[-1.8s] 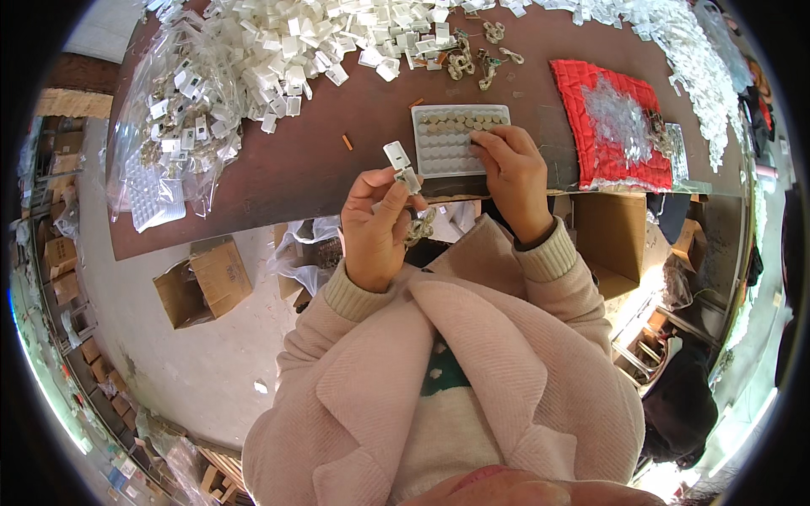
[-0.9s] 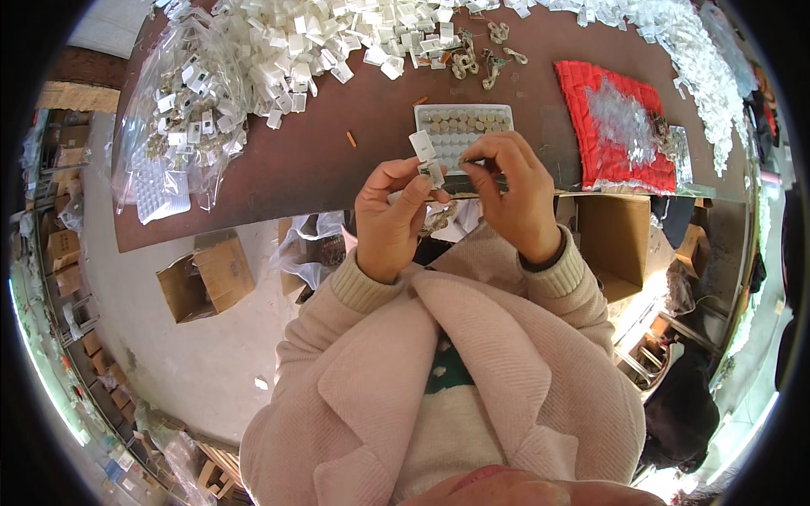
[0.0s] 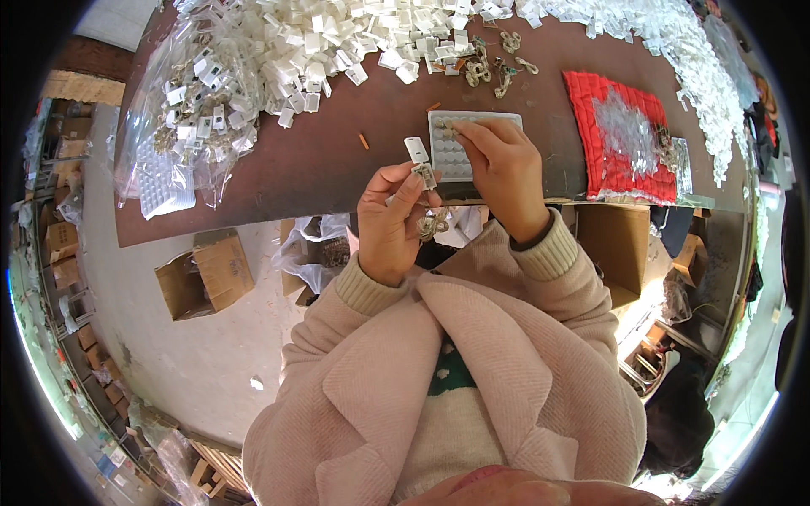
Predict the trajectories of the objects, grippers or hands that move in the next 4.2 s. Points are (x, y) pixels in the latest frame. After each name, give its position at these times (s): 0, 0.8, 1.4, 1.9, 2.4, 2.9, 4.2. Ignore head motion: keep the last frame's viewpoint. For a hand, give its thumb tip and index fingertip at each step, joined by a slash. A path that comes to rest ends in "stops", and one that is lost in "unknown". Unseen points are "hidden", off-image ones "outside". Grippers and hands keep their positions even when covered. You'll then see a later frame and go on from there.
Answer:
white plastic battery case with coiled LED wire: (421, 167) (423, 176) (433, 187) (422, 189) (448, 197) (466, 194) (463, 201)
left hand: (411, 179)/(412, 167) (409, 184)/(412, 174) (414, 190)/(422, 182) (401, 191)/(417, 176) (422, 195)/(446, 186) (450, 183)/(462, 175) (451, 200)/(452, 188)
right hand: (468, 144)/(460, 126) (438, 190)/(434, 176) (442, 171)/(439, 159) (438, 200)/(435, 188) (456, 211)/(461, 198) (602, 175)/(606, 163) (482, 198)/(485, 191)

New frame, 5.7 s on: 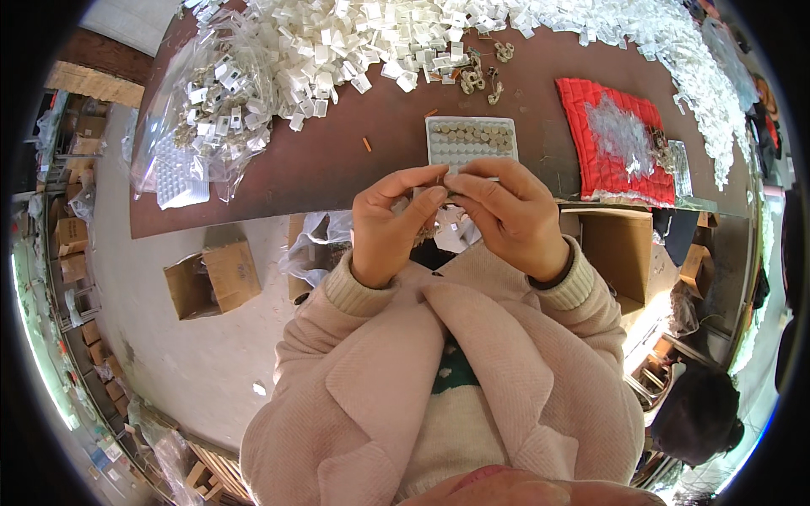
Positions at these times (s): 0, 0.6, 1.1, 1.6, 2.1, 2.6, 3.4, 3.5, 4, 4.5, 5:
white hinged plastic battery case: hidden hidden hidden (400, 118) (424, 166) (410, 171) (419, 166) (420, 167) (407, 162) (399, 169) (399, 167)
coiled LED wire with small circuit board: hidden (468, 186) (478, 189) (496, 179) (480, 189) (438, 203) (440, 228) (444, 224) (446, 198) (445, 198) (437, 205)
left hand: (436, 193)/(439, 171) (196, 70)/(189, 56) (403, 90)/(410, 73) (399, 135)/(392, 104) (428, 194)/(414, 169) (420, 200)/(406, 183) (408, 190)/(405, 176) (408, 191)/(407, 178) (410, 191)/(397, 176) (405, 197)/(387, 183) (400, 192)/(388, 179)
right hand: (473, 198)/(462, 172) (474, 189)/(470, 177) (483, 193)/(481, 179) (481, 179)/(479, 166) (463, 183)/(459, 170) (446, 203)/(438, 181) (453, 196)/(440, 188) (454, 198)/(443, 190) (435, 203)/(440, 183) (438, 201)/(442, 181) (427, 194)/(444, 180)

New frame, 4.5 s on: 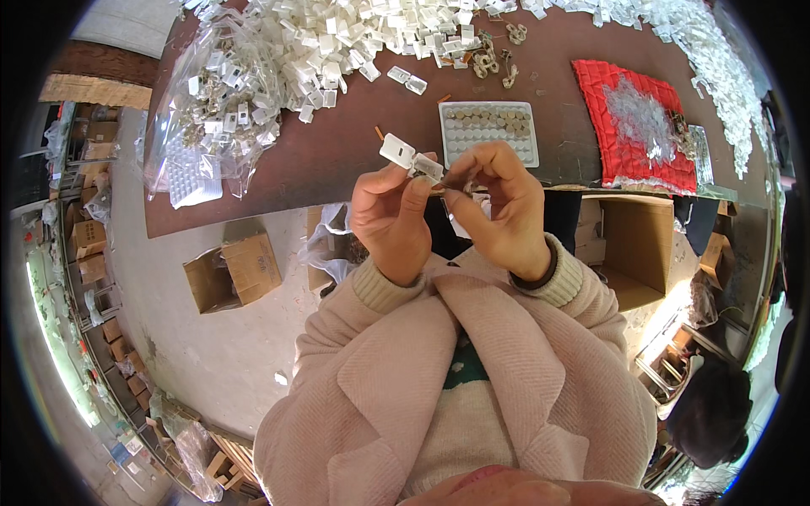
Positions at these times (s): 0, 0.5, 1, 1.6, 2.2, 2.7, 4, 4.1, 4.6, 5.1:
white hinged plastic battery case: (411, 158) (412, 156) (394, 144) (446, 150) (460, 155) (455, 155) (454, 177) (452, 178) (434, 176) (464, 177)
coiled LED wire with small circuit board: (461, 187) (452, 195) (425, 183) (457, 198) (463, 206) (459, 202) (448, 211) (452, 220) (432, 211) (458, 210)
left hand: (419, 188)/(399, 173) (414, 182)/(401, 168) (392, 166)/(389, 154) (432, 169)/(433, 153) (448, 179)/(449, 164) (445, 171)/(445, 160) (435, 173)/(450, 164) (431, 171)/(450, 159) (414, 173)/(443, 159) (447, 167)/(460, 174)
right hand: (454, 190)/(457, 170) (442, 183)/(459, 169) (491, 170)/(487, 149) (515, 138)/(512, 128) (484, 177)/(474, 156) (532, 139)/(532, 126) (467, 184)/(467, 164) (466, 195)/(463, 177) (459, 192)/(454, 179) (595, 155)/(596, 142)

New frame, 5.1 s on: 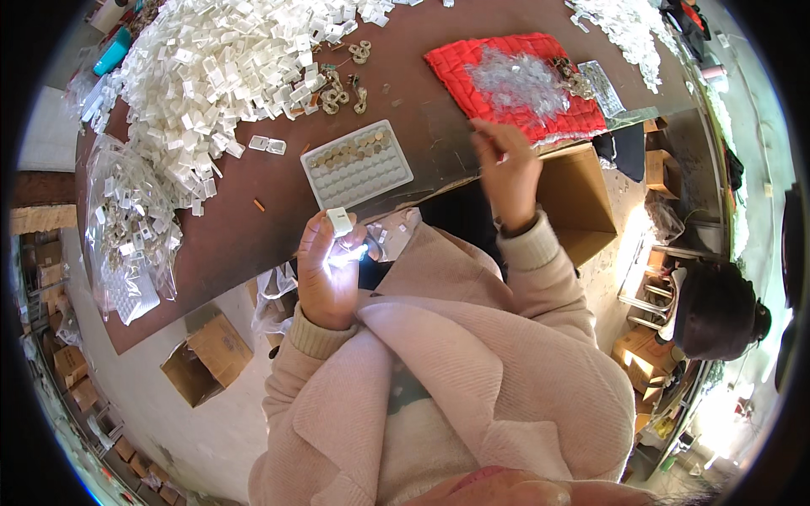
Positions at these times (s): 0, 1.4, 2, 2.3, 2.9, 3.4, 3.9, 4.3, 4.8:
white hinged plastic battery case: (339, 221) (354, 241) (349, 241) (307, 238) (282, 219) (283, 203) (285, 185) (269, 242) (275, 262)
coiled LED wire with small circuit board: (344, 254) (358, 269) (347, 270) (315, 264) hidden hidden hidden hidden hidden
white hinged plastic battery case: (267, 145) (267, 145) (267, 145) (267, 145) (267, 145) (268, 144) (306, 169) (305, 220) (286, 225)
coiled LED wire with small circuit board: hidden (354, 53) (354, 53) (354, 53) (354, 53) (339, 59) (339, 154) (338, 225) (336, 235)
left hand: (319, 218)/(335, 219) (342, 250)/(340, 231) (340, 247)/(334, 231) (293, 242)/(291, 223) (268, 211)/(274, 198) (269, 160)/(262, 146) (299, 185)/(290, 169) (306, 227)/(299, 212) (304, 241)/(285, 226)
right hand: (473, 140)/(470, 127) (370, 237)/(367, 229) (365, 238)/(364, 230) (316, 218)/(318, 202) (311, 128)/(312, 123) (340, 62)/(341, 56) (324, 160)/(312, 145) (326, 218)/(318, 206) (327, 223)/(306, 212)

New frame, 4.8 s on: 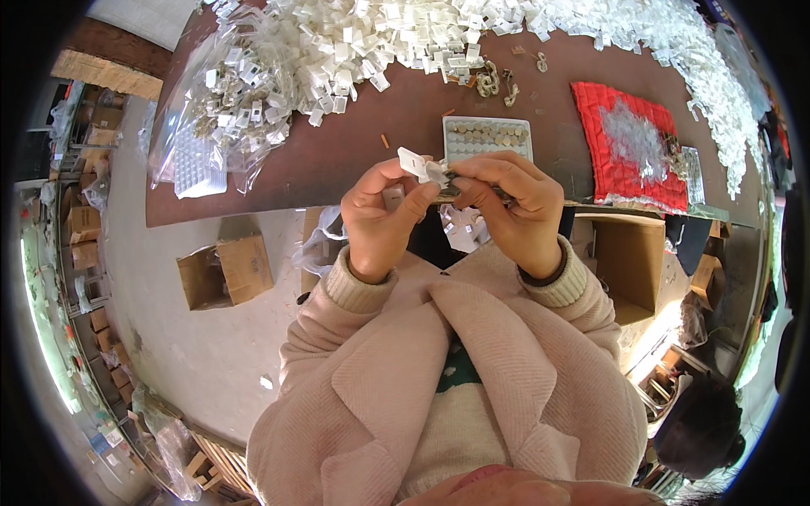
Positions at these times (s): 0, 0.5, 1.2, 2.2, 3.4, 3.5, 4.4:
white hinged plastic battery case: (421, 167) (425, 172) (414, 157) (411, 152) (450, 166) stops
coiled LED wire with small circuit board: (487, 191) (482, 196) (475, 191) (440, 205) (448, 216) stops
left hand: (431, 189)/(420, 167) (435, 197)/(423, 171) (415, 183)/(400, 170) (406, 172)/(405, 164) (437, 185)/(438, 172) (439, 187)/(439, 172) (433, 183)/(436, 171)
right hand: (468, 181)/(458, 161) (459, 193)/(445, 173) (449, 186)/(452, 170) (492, 176)/(490, 164) (466, 190)/(462, 178) (469, 187)/(467, 175) (477, 179)/(479, 164)

